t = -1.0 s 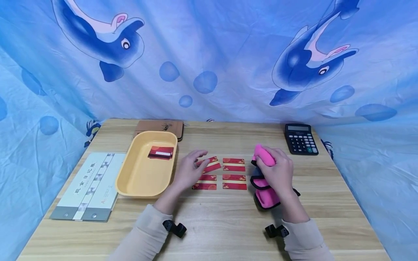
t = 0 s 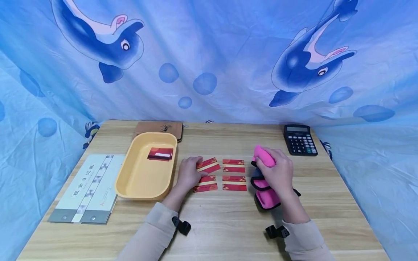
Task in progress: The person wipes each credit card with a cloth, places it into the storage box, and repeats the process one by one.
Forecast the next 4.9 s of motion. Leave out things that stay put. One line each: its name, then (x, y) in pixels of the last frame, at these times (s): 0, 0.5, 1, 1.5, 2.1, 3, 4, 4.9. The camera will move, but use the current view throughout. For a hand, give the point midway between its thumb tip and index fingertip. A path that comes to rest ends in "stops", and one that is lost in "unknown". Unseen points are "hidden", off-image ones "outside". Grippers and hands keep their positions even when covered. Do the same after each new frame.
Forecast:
pink cleaning cloth with black trim: (265, 178) (264, 178) (260, 175) (249, 171) (237, 176) (237, 174) (254, 173) (255, 173)
red credit card with gold stripe: (208, 166) (208, 165) (215, 155) (223, 150) (227, 147) (228, 147) (219, 149) (216, 142)
left hand: (201, 166) (201, 162) (203, 152) (212, 147) (217, 150) (217, 149) (204, 144) (203, 146)
right hand: (258, 153) (256, 153) (252, 149) (236, 145) (216, 153) (218, 152) (245, 147) (247, 147)

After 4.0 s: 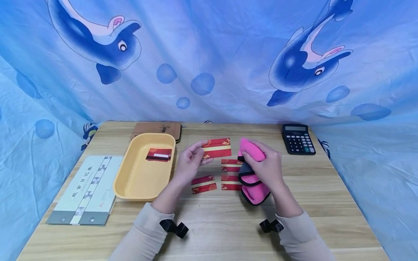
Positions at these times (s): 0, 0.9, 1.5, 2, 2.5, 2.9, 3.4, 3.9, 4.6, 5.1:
pink cleaning cloth with black trim: (252, 173) (253, 173) (244, 172) (238, 175) (248, 173) (238, 176) (250, 174) stops
red credit card with gold stripe: (217, 149) (214, 143) (227, 150) (228, 150) (229, 150) (227, 150) (224, 151) (206, 145) (167, 141) (155, 147)
left hand: (202, 144) (201, 146) (215, 152) (219, 153) (215, 151) (221, 153) (209, 151) (189, 146) (150, 144) (139, 149)
right hand: (243, 147) (245, 147) (231, 147) (221, 151) (234, 148) (221, 152) (236, 150) (243, 149) stops

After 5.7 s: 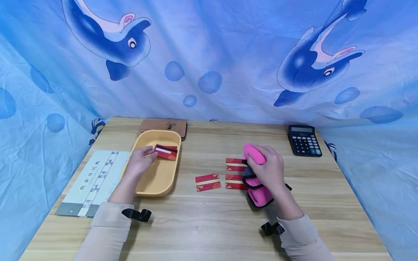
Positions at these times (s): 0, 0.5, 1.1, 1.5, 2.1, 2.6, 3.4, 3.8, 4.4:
pink cleaning cloth with black trim: (257, 175) (259, 177) (267, 177) (269, 180) (269, 180) (268, 180) (269, 181) (269, 181) (266, 178)
red credit card with gold stripe: (236, 165) (236, 165) (236, 165) (236, 165) (236, 165) (238, 165) (237, 168) (237, 167) (232, 155)
left hand: (149, 150) (156, 145) (185, 146) (207, 152) (223, 161) (229, 165) (229, 166) (226, 163) (222, 151)
right hand: (246, 151) (249, 151) (259, 152) (262, 153) (263, 154) (263, 154) (263, 155) (263, 155) (258, 152)

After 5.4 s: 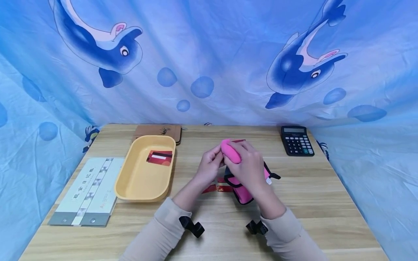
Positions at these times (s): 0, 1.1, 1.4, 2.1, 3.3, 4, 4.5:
pink cleaning cloth with black trim: (240, 173) (241, 172) (251, 171) (258, 171) (246, 173) (240, 174) (246, 173)
red credit card with gold stripe: (233, 147) (228, 150) (223, 150) (220, 146) (225, 150) (229, 151) (229, 153)
left hand: (223, 146) (218, 148) (209, 146) (206, 144) (214, 153) (219, 154) (219, 155)
right hand: (225, 149) (226, 151) (238, 148) (248, 146) (233, 149) (225, 152) (230, 151)

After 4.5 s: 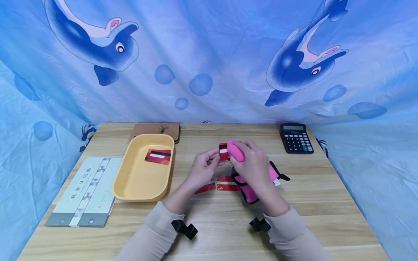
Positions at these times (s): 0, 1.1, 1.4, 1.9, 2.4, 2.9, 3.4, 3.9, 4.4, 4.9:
pink cleaning cloth with black trim: (246, 172) (254, 173) (256, 173) (257, 173) (256, 174) (256, 175) (257, 175) (258, 175) stops
red credit card with gold stripe: (228, 152) (221, 149) (208, 144) (177, 140) (154, 144) (158, 155) (159, 156) (152, 157) stops
left hand: (218, 154) (207, 149) (192, 144) (162, 140) (138, 145) (143, 155) (143, 152) (164, 150) (198, 172) (196, 185)
right hand: (229, 150) (240, 149) (244, 149) (245, 149) (245, 150) (245, 151) (245, 151) (247, 150) (250, 151) (251, 151)

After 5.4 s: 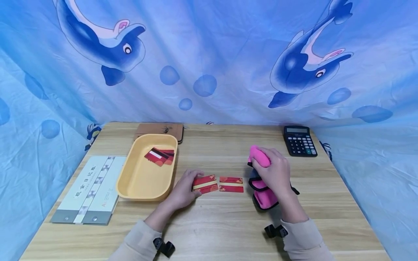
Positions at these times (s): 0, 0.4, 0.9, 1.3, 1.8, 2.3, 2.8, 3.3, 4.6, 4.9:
pink cleaning cloth with black trim: (263, 178) (262, 178) (260, 174) (248, 173) (241, 174) (254, 173) (240, 177) (256, 175) (256, 175) (250, 174)
red credit card with gold stripe: (206, 185) (204, 179) (213, 158) (224, 151) (234, 148) (230, 152) (234, 150) (226, 153) (218, 148) (226, 151)
left hand: (198, 185) (194, 177) (200, 156) (214, 149) (224, 150) (219, 151) (221, 153) (212, 149) (206, 147) (214, 152)
right hand: (253, 153) (252, 154) (251, 149) (236, 149) (225, 153) (240, 149) (223, 156) (243, 151) (244, 151) (236, 151)

